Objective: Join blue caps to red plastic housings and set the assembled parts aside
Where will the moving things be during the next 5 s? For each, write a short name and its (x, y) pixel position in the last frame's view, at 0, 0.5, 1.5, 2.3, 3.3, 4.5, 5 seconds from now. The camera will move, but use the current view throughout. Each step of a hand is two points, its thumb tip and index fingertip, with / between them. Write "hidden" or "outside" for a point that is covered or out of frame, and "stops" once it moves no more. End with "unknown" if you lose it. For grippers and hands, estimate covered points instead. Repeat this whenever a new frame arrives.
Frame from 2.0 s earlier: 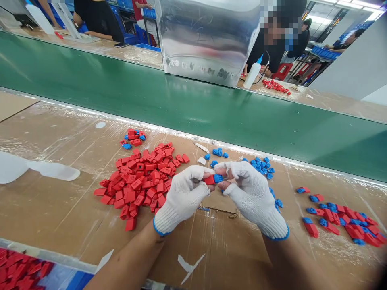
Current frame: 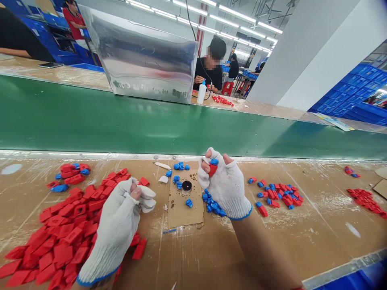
red plastic housing: (212, 170) (222, 174) hidden hidden hidden hidden hidden
blue plastic cap: (214, 162) (226, 173) hidden hidden hidden hidden hidden
blue plastic cap: hidden hidden hidden hidden (185, 184) (188, 182) (194, 178)
left hand: (149, 186)/(138, 194) (151, 187)/(137, 193) (143, 197)/(148, 186) (141, 194)/(152, 188) (153, 192)/(159, 184) (151, 191)/(156, 179) (163, 195)/(162, 187)
right hand: (222, 150)/(211, 158) (219, 154)/(215, 168) (246, 195)/(241, 190) (229, 177)/(229, 180) (192, 185)/(187, 187) (197, 184)/(190, 180) (199, 180)/(198, 170)

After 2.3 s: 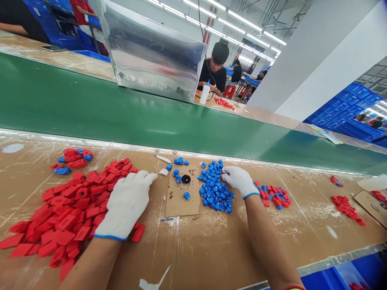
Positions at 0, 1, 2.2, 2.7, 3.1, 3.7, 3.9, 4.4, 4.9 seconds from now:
red plastic housing: hidden (157, 178) (157, 176) (163, 181) (170, 189) (166, 190) (163, 191) (164, 191) (173, 187)
blue plastic cap: hidden (185, 176) (188, 176) (195, 171) (190, 180) (178, 184) (171, 187) (169, 189) (176, 185)
left hand: (142, 183)/(152, 179) (154, 182)/(160, 175) (153, 180)/(158, 170) (164, 184)/(164, 177) (172, 194)/(172, 189) (169, 190)/(168, 190) (166, 189)/(165, 191) (168, 190)/(163, 194) (170, 189)/(173, 191)
right hand: (225, 175)/(225, 178) (191, 178)/(187, 180) (196, 178)/(190, 173) (199, 173)/(199, 164) (192, 182)/(197, 171) (178, 189)/(185, 178) (172, 194)/(178, 182) (170, 195)/(173, 186) (177, 186)/(184, 191)

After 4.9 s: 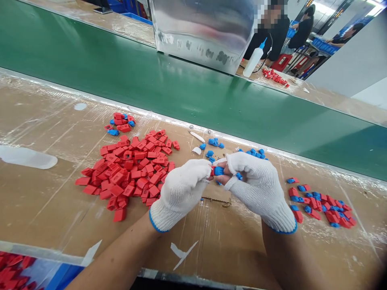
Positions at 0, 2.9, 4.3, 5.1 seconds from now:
red plastic housing: hidden (180, 150) (186, 153) (190, 150)
left hand: (208, 173)/(212, 175) (177, 157)/(180, 147) (192, 151)/(194, 144) (199, 154)/(193, 154)
right hand: (219, 172)/(230, 180) (271, 163)/(270, 160) (236, 165)/(235, 167) (228, 164)/(226, 163)

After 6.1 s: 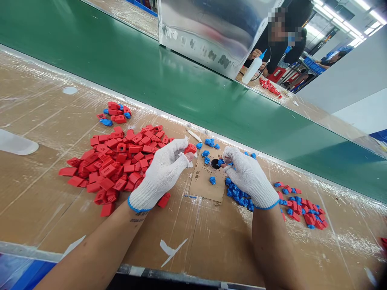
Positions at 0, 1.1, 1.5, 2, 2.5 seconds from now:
red plastic housing: (190, 149) (204, 173) (202, 172) (207, 176) (235, 179)
blue plastic cap: (220, 163) (231, 168) (214, 170) (212, 177) (246, 175)
left hand: (197, 154)/(192, 150) (205, 175)/(204, 175) (203, 172)/(201, 175) (201, 173)/(202, 185) (209, 184)/(210, 186)
right hand: (228, 166)/(226, 163) (230, 173)/(241, 170) (214, 175)/(222, 175) (214, 178)/(225, 191) (256, 179)/(233, 177)

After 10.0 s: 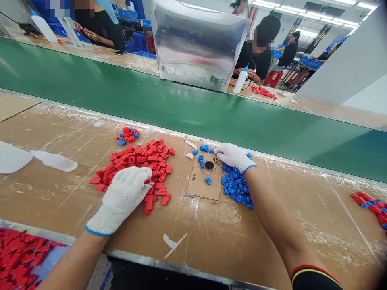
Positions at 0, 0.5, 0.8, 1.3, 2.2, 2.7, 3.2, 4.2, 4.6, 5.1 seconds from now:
red plastic housing: hidden hidden hidden hidden hidden hidden (184, 161) (171, 160) (175, 159) (183, 167)
left hand: (147, 179)/(151, 175) (183, 203)/(189, 211) (185, 219)/(190, 228) (190, 229)/(194, 243) (191, 229)/(194, 238) (190, 228)/(194, 238) (181, 166)/(183, 167) (175, 158)/(176, 154) (178, 159)/(174, 154) (187, 168)/(185, 162)
right hand: (220, 155)/(219, 160) (217, 162)/(216, 166) (218, 171)/(216, 173) (241, 147)/(239, 141) (237, 159)/(234, 152) (232, 165)/(227, 158) unknown

